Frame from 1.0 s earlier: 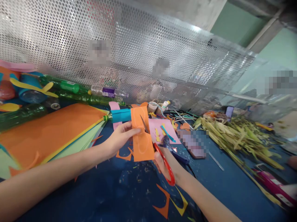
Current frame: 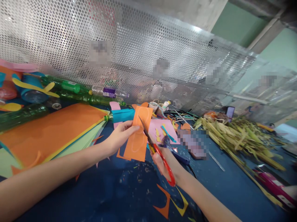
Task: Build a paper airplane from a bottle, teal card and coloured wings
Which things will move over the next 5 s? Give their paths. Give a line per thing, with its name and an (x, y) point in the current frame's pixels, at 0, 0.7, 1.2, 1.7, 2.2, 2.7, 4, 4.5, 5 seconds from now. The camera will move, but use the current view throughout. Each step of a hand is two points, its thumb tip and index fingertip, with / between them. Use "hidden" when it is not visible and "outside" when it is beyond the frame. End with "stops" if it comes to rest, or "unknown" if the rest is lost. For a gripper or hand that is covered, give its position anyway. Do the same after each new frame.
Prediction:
orange card with traced outline: (139, 134) (138, 134) (138, 134) (138, 134) (138, 135) (140, 138) (145, 137) (144, 135) (145, 139)
red and yellow handled scissors: (155, 148) (154, 148) (154, 148) (154, 148) (154, 148) (154, 148) (161, 151) stops
left hand: (142, 127)/(143, 127) (142, 125)/(141, 126) (143, 125)/(141, 128) (142, 126)/(141, 127) (142, 126)/(141, 128) (144, 128)/(142, 131) (145, 130)/(145, 132) (144, 131)/(145, 131) (146, 132)/(148, 133)
right hand: (151, 152)/(155, 160) (152, 151)/(154, 160) (148, 153)/(156, 161) (149, 153)/(156, 161) (153, 155)/(153, 162) (153, 155)/(151, 161) (159, 148)/(151, 166) unknown

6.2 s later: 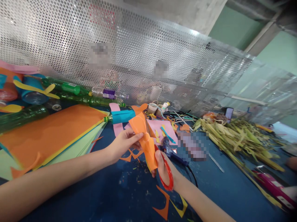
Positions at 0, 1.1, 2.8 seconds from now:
left hand: (146, 134)/(144, 138) (143, 129)/(144, 131) (145, 132)/(145, 135)
right hand: (154, 150)/(151, 167) (158, 153)/(151, 171) (152, 151)/(142, 156)

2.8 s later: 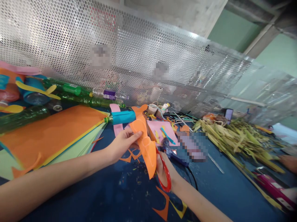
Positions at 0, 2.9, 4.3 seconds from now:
orange card with traced outline: (146, 143) (138, 150) (141, 157)
left hand: (145, 133)/(145, 136) (141, 127)/(142, 130) (145, 134)/(147, 140)
right hand: (152, 152)/(142, 157) (153, 153)/(149, 169) (155, 152)/(149, 168)

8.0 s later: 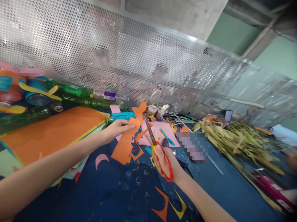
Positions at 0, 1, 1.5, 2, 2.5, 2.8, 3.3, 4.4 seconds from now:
orange card with traced outline: (126, 142) (143, 146) (138, 131) (128, 123) (125, 123) (125, 124) (125, 124) (126, 118)
red and yellow handled scissors: hidden (170, 143) (170, 143) (156, 151) (156, 155) (157, 154) (156, 153) (156, 152)
left hand: (137, 127)/(137, 130) (134, 152)/(139, 147) (139, 144)/(140, 140) (141, 131)/(141, 130) (142, 129)/(143, 129) (142, 131)/(143, 130) (143, 131)/(143, 132) (141, 129)/(141, 129)

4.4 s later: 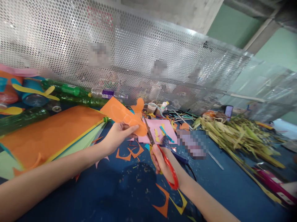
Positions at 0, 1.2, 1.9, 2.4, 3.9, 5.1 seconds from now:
orange card with traced outline: (124, 116) (128, 112) (130, 114) (130, 114) (133, 116) (133, 118)
left hand: (140, 127)/(141, 127) (138, 123)/(138, 124) (137, 122)/(137, 124) (138, 125)/(136, 126) stops
right hand: (151, 145)/(156, 160) (149, 145)/(157, 162) (147, 149)/(159, 166) (150, 148)/(147, 166) (151, 148)/(152, 165) (151, 148)/(157, 164)

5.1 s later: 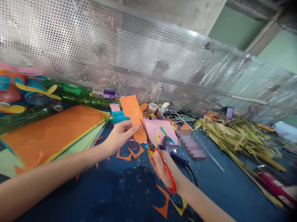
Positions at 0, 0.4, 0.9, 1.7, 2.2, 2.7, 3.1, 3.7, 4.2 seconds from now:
orange card with traced outline: (134, 118) (135, 120) (134, 117) (137, 120) (140, 127) (141, 128) (141, 128) (141, 128) (140, 130)
left hand: (141, 127)/(138, 130) (140, 124)/(140, 128) (139, 123)/(137, 128) (141, 126)/(141, 130) (144, 132)/(143, 143) (145, 133)/(147, 141) (145, 133)/(148, 140) (145, 134)/(149, 138) (142, 129)/(140, 132)
right hand: (152, 148)/(157, 165) (151, 149)/(158, 166) (152, 148)/(160, 164) (152, 151)/(148, 168) (152, 154)/(144, 165) (152, 153)/(149, 168) (152, 153)/(153, 171) (153, 153)/(153, 169) (153, 155)/(152, 171)

